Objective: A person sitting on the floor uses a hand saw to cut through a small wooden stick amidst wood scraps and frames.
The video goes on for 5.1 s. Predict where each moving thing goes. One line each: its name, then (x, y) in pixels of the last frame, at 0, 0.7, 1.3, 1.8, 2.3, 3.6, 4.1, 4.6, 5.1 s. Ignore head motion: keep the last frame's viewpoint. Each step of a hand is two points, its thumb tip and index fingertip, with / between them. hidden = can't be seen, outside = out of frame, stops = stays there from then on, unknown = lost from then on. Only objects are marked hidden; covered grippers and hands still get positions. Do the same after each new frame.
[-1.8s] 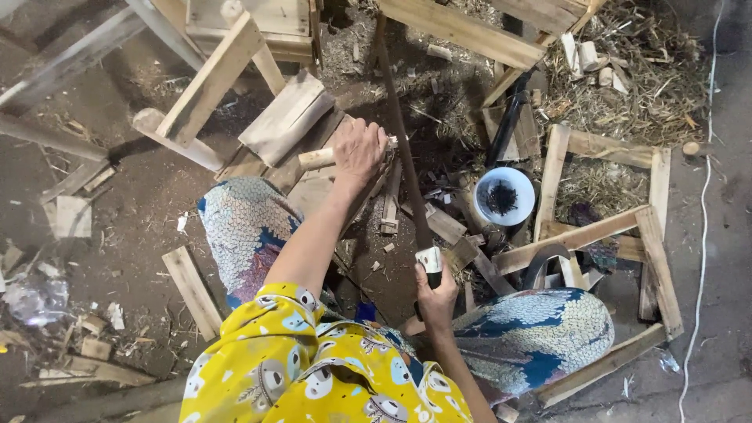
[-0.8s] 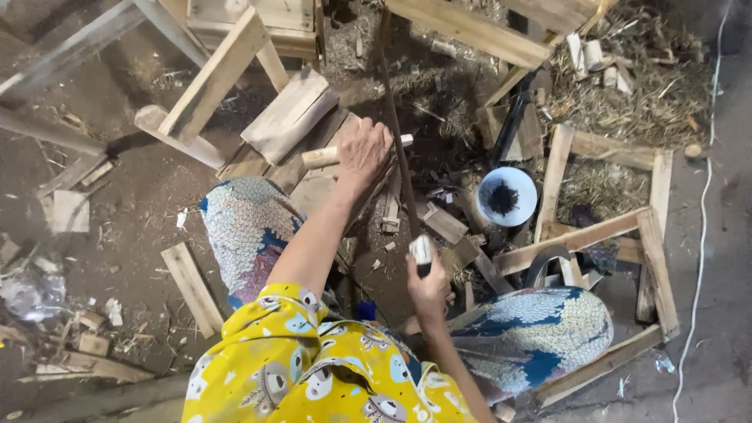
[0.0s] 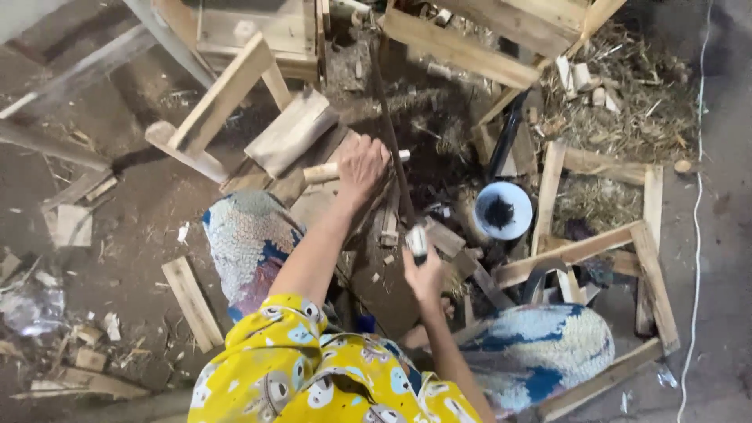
hand saw with black handle: (398, 165) (395, 153) (401, 157) (401, 164) (402, 171) (399, 162) (401, 178) (431, 180) (415, 169)
left hand: (379, 145)/(371, 152) (380, 145)/(372, 152) (379, 149)/(373, 155) (377, 148)/(371, 153) (379, 146)/(372, 152) (375, 147)/(370, 153) (375, 142)/(371, 149) (378, 148)/(374, 149) (383, 160)/(384, 150)
right hand: (406, 247)/(418, 235) (401, 240)/(417, 229) (407, 239)/(417, 233) (403, 248)/(415, 241) (409, 251)/(416, 247) (406, 247)/(415, 243) (408, 259)/(419, 254) (414, 264)/(421, 262) (417, 259)/(422, 257)

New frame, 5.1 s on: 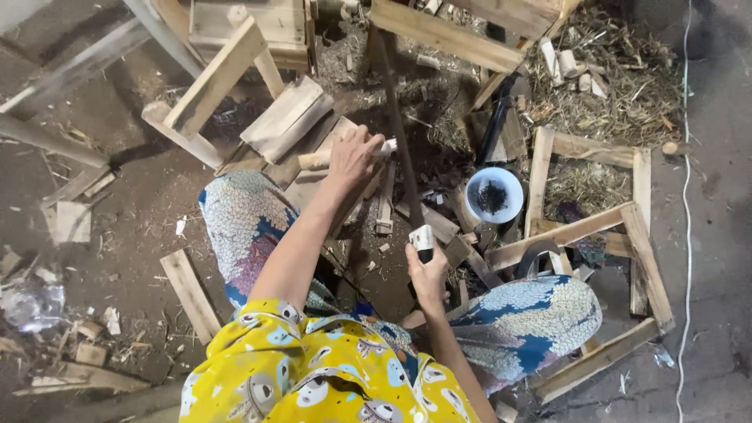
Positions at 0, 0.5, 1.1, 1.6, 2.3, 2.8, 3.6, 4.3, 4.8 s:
hand saw with black handle: (405, 159) (394, 161) (390, 147) (388, 151) (391, 162) (408, 157) (388, 161) (388, 150) (387, 141)
left hand: (375, 153)/(376, 142) (372, 135)/(363, 141) (371, 137)/(364, 142) (369, 137)/(363, 142) (368, 135)/(362, 138) (371, 127)/(362, 132) stops
right hand: (409, 246)/(413, 245) (397, 244)/(404, 241) (391, 225)/(399, 229) (387, 234)/(400, 225) (393, 248)/(406, 235) (397, 238)/(402, 237) (391, 248)/(403, 227) (392, 236)/(402, 223) (389, 224)/(401, 215)

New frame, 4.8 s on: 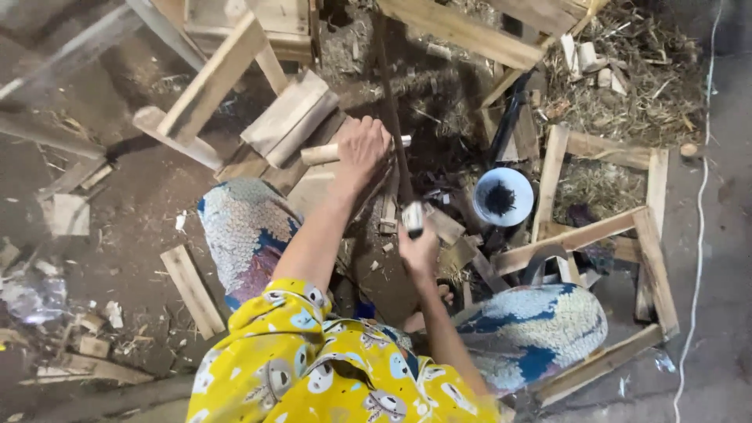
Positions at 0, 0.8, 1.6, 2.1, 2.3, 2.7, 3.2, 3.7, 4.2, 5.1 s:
hand saw with black handle: (398, 141) (402, 162) (406, 174) (418, 168) (419, 174) (404, 177) (398, 148) (400, 155) (401, 177) (406, 183)
right hand: (398, 228)/(410, 218) (398, 252)/(410, 244) (398, 264)/(411, 262) (416, 261)/(424, 272) (417, 264)/(426, 270) (406, 271)/(417, 258) (400, 238)/(406, 226) (396, 241)/(410, 234) (398, 264)/(409, 254) (395, 272)/(409, 266)

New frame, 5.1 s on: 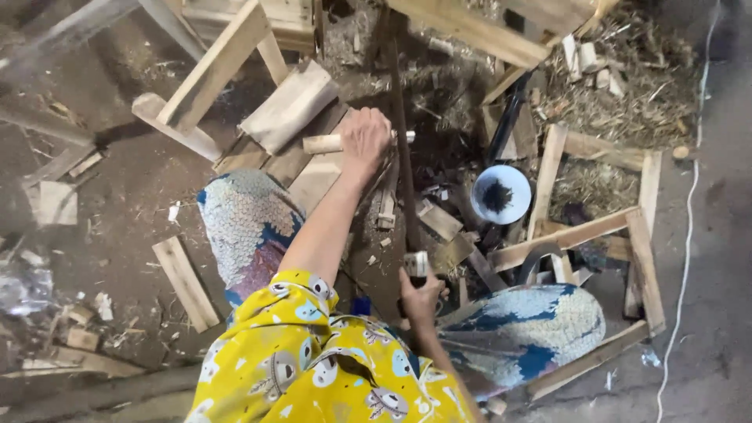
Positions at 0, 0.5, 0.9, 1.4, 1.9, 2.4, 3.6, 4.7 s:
hand saw with black handle: (407, 174) (402, 152) (407, 162) (400, 147) (400, 126) (399, 125) (408, 164) (419, 184)
right hand: (395, 264)/(409, 258) (396, 245)/(407, 244) (401, 263)/(416, 257) (396, 240)/(409, 239) (397, 224)/(402, 225) (400, 218)/(406, 219) (398, 261)/(410, 263) (411, 222)/(414, 231)

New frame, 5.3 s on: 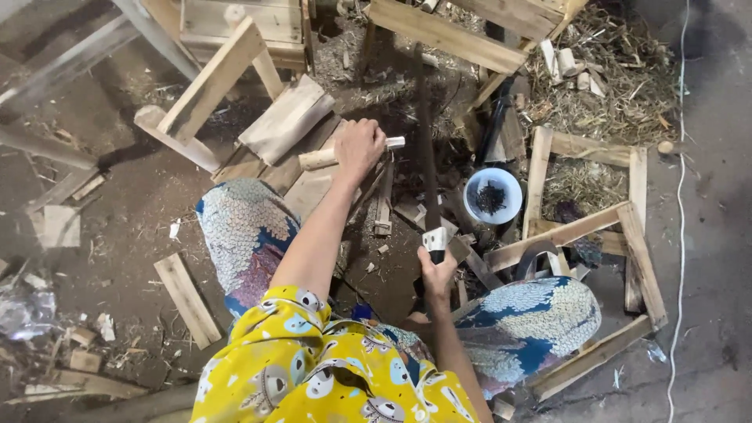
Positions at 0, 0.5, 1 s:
hand saw with black handle: (429, 169) (406, 163) (392, 163)
right hand: (422, 244)/(428, 253) (406, 237)/(411, 246) (395, 246)/(406, 238)

